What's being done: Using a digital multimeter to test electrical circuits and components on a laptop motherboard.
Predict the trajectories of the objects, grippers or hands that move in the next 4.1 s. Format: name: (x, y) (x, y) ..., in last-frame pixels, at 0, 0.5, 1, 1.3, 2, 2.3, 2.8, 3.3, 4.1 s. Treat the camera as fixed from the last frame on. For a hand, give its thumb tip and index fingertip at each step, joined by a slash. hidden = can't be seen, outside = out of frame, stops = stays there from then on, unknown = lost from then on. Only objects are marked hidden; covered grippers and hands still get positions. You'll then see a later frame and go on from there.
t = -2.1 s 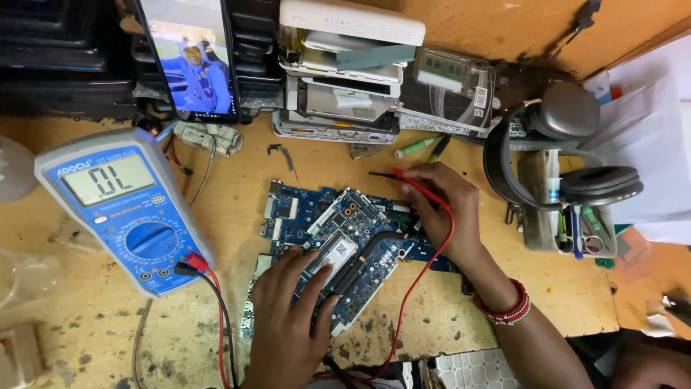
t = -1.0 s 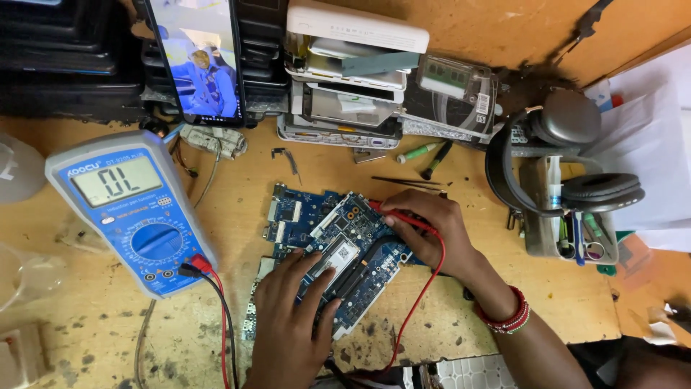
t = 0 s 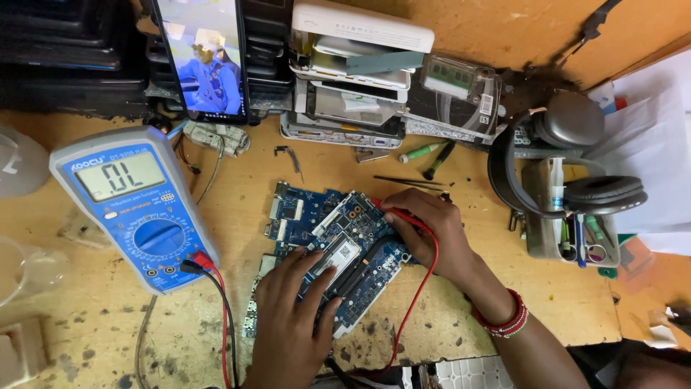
red multimeter probe: (401, 215) (401, 204) (402, 199) (401, 199) (403, 203) (402, 204) (403, 204) (404, 211) (396, 216)
right hand: (387, 216)/(381, 206) (390, 204)/(382, 198) (391, 198)/(384, 196) (392, 197)/(384, 195) (391, 201)/(385, 198) (390, 200)/(385, 198) (392, 200)/(386, 198) (389, 206)/(386, 206) (382, 216)/(378, 212)

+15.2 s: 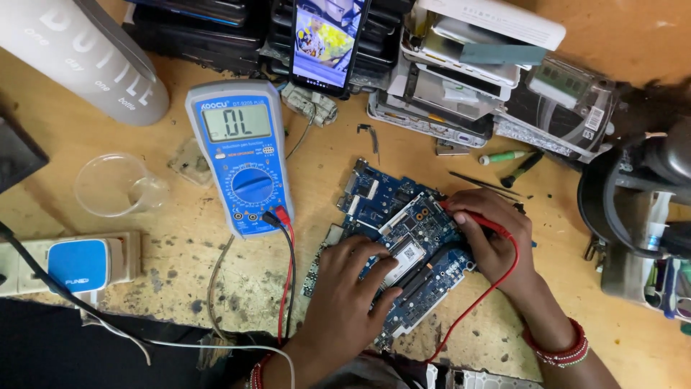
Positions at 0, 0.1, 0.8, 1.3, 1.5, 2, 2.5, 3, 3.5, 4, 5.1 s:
red multimeter probe: (473, 217) (473, 217) (473, 215) (474, 214) (474, 213) (473, 214) (473, 216) (471, 216) (469, 216) (472, 215) (507, 197)
right hand: (458, 214)/(447, 209) (458, 213)/(448, 208) (458, 212)/(447, 206) (460, 212)/(448, 205) (462, 211)/(449, 204) (459, 212)/(448, 205) (458, 212)/(448, 206) (459, 212)/(449, 209) (453, 212)/(443, 207) (455, 213)/(449, 206) (494, 187)/(485, 189)

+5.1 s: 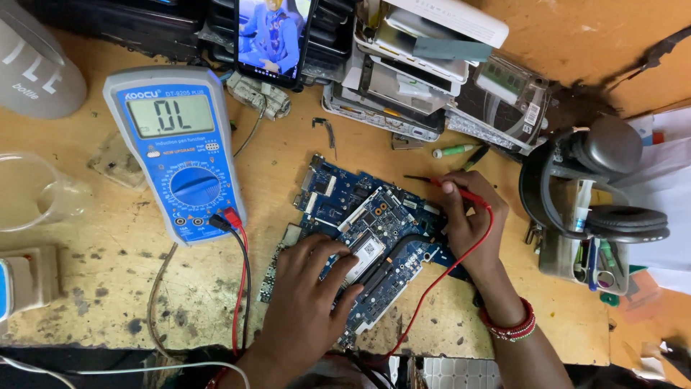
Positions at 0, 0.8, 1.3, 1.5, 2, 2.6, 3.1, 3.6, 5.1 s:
red multimeter probe: (459, 190) (437, 198) (453, 190) (452, 202) (465, 192) (455, 192) (458, 189) (464, 190) (426, 205)
black tweezers: (430, 180) (430, 180) (430, 180) (430, 180) (433, 177) (421, 180) (421, 181) (428, 165) (421, 163)
right hand: (448, 181)/(439, 183) (425, 193)/(417, 185) (440, 183)/(438, 182) (436, 186)/(442, 188) (454, 182)/(441, 174) (430, 188)/(432, 169) (441, 187)/(442, 176) (447, 182)/(450, 170) (416, 206)/(411, 197)

